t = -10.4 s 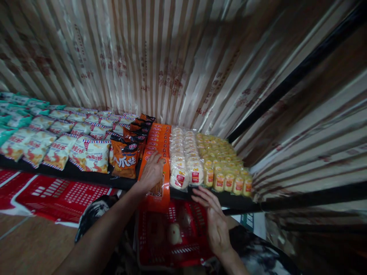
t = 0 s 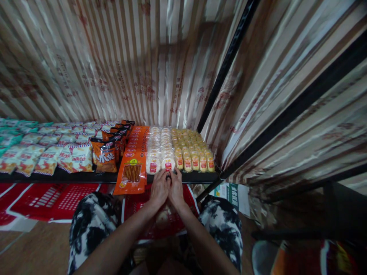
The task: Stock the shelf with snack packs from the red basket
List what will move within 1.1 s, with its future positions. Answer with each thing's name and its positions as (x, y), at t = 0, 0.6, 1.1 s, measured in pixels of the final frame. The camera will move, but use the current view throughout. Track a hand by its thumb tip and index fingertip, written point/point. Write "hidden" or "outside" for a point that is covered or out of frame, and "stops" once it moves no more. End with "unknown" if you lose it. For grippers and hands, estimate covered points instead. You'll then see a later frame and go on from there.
left hand: (166, 180)/(169, 173) (164, 182)/(169, 175) (162, 189)/(169, 185)
right hand: (170, 180)/(167, 170) (171, 180)/(167, 171) (170, 186)/(165, 178)

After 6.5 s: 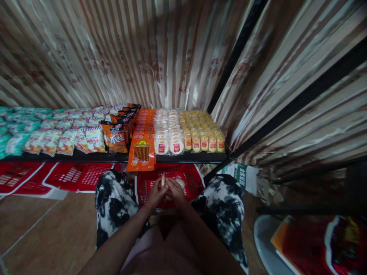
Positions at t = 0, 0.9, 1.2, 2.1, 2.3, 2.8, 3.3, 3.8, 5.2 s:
round white cake pack with red label: (163, 182) (164, 187) (163, 194) (171, 186) (170, 185) (170, 171) (169, 156) (165, 152) (165, 149)
left hand: (168, 186)/(164, 179) (166, 188)/(167, 189) (167, 191)/(168, 196) (167, 187)/(167, 180) (165, 183)/(167, 176) (164, 165)/(164, 156) (159, 162)/(163, 154) (162, 165)/(167, 158) (165, 164)/(166, 152)
right hand: (166, 180)/(164, 181) (167, 190)/(163, 176) (167, 194)/(161, 184) (174, 185)/(172, 181) (174, 182)/(171, 178) (174, 171)/(173, 169) (174, 158)/(174, 158) (170, 154)/(172, 151) (176, 153)/(175, 145)

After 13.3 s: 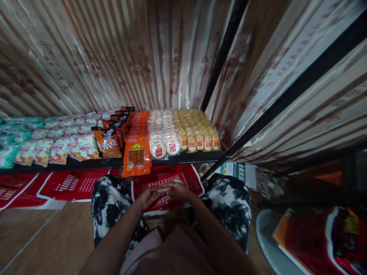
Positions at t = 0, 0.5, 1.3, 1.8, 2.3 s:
round white cake pack with red label: (162, 194) (163, 191) (167, 186) (170, 182) (173, 175)
right hand: (169, 194)/(163, 189) (167, 190)/(165, 187) (170, 183)/(171, 174) (175, 181)/(176, 179) (177, 177)/(175, 174)

